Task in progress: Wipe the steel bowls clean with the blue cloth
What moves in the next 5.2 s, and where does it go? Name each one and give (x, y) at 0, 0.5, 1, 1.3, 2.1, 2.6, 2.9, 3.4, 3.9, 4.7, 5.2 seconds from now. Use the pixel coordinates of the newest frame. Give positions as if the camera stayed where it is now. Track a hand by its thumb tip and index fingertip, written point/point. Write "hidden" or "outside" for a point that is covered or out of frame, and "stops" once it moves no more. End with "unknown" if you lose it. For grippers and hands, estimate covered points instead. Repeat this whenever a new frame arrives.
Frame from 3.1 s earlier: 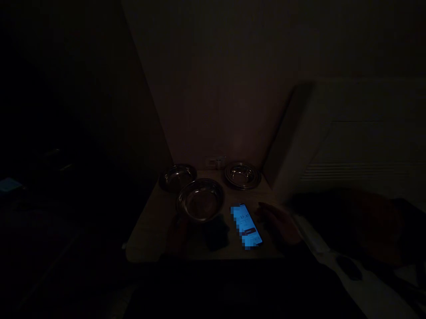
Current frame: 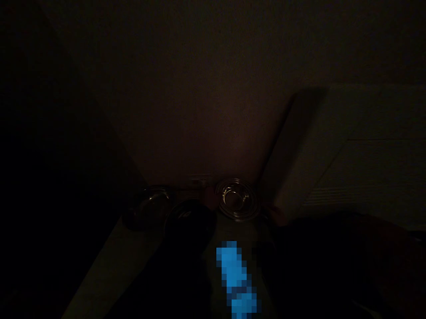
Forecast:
stack of steel bowls: (237, 199) (222, 200) (192, 218) (190, 226) (191, 228) (192, 226) (193, 226) (194, 225) (226, 207) (231, 201) (232, 200)
left hand: (223, 193)/(222, 191) (204, 194)/(201, 192) (173, 213)/(171, 210) (172, 221)/(171, 217) (170, 222)/(171, 219) (165, 223)/(173, 223) unknown
right hand: (260, 202)/(259, 203) (246, 195)/(242, 194) (220, 206)/(214, 207) (216, 210)/(211, 212) (217, 215)/(212, 216) (213, 210)/(213, 205) unknown

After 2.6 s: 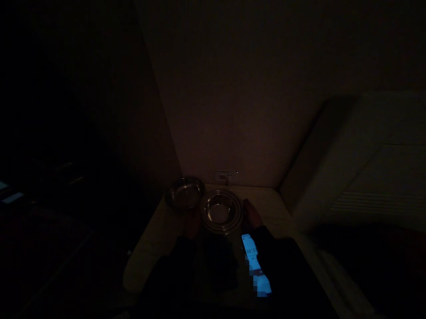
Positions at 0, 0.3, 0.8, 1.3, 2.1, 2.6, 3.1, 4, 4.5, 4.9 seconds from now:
stack of steel bowls: (221, 211) (222, 211) (223, 211) (250, 200) (255, 196) stops

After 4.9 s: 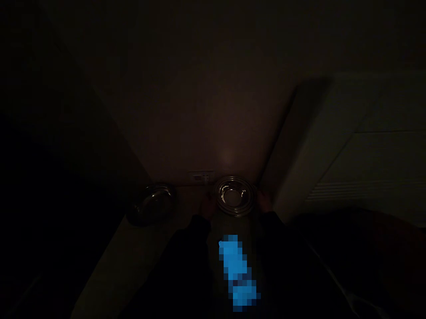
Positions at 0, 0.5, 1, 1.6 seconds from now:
left hand: (215, 193)/(214, 190) (185, 237)/(182, 231) (187, 270)/(184, 250) (193, 281)/(191, 251)
right hand: (250, 186)/(250, 183) (247, 218)/(242, 211) (212, 276)/(207, 265) (214, 277)/(211, 264)

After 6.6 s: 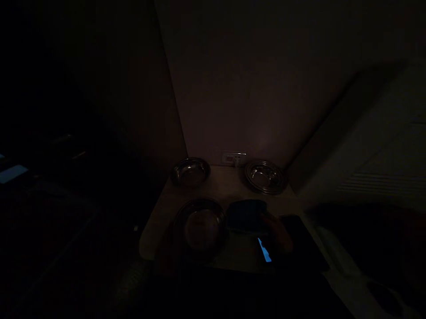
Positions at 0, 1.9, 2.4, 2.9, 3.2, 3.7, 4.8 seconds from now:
blue cloth: (246, 216) (225, 221) (223, 221) (220, 225) (220, 222) (219, 237) (226, 216)
left hand: (184, 225)/(183, 215) (202, 198)/(202, 195) (210, 210)/(207, 196) (210, 208)/(211, 204) (208, 208)/(207, 202) (213, 216)/(212, 207) (173, 216)/(170, 214)
right hand: (254, 229)/(251, 217) (233, 206)/(233, 204) (232, 208)/(239, 189) (233, 209)/(232, 211) (235, 206)/(232, 203) (223, 227)/(219, 213) (231, 213)/(228, 207)

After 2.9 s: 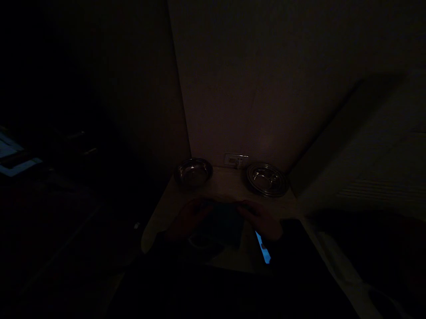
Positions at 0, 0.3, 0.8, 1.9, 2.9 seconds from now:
blue cloth: (221, 224) (221, 221) (219, 236) (227, 216) (223, 227)
left hand: (212, 207)/(212, 204) (210, 207)/(209, 201) (215, 215)/(213, 206) (175, 214)/(172, 212) unknown
right hand: (234, 208)/(233, 211) (236, 206)/(233, 204) (224, 226)/(220, 213) (232, 213)/(229, 207) (230, 247)/(221, 228)

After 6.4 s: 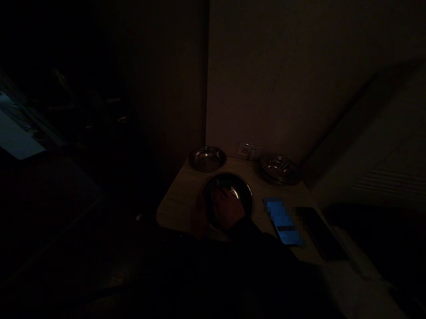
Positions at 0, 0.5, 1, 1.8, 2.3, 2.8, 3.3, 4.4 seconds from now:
blue cloth: (216, 195) (222, 219) (216, 200) (225, 217) (222, 220) (215, 217) (239, 215) (228, 222)
right hand: (212, 203)/(209, 189) (224, 238)/(217, 225) (210, 213)/(207, 200) (224, 237)/(218, 227) (229, 245)/(219, 225) (214, 244)/(209, 221) (248, 238)/(236, 225) (229, 238)/(221, 229)

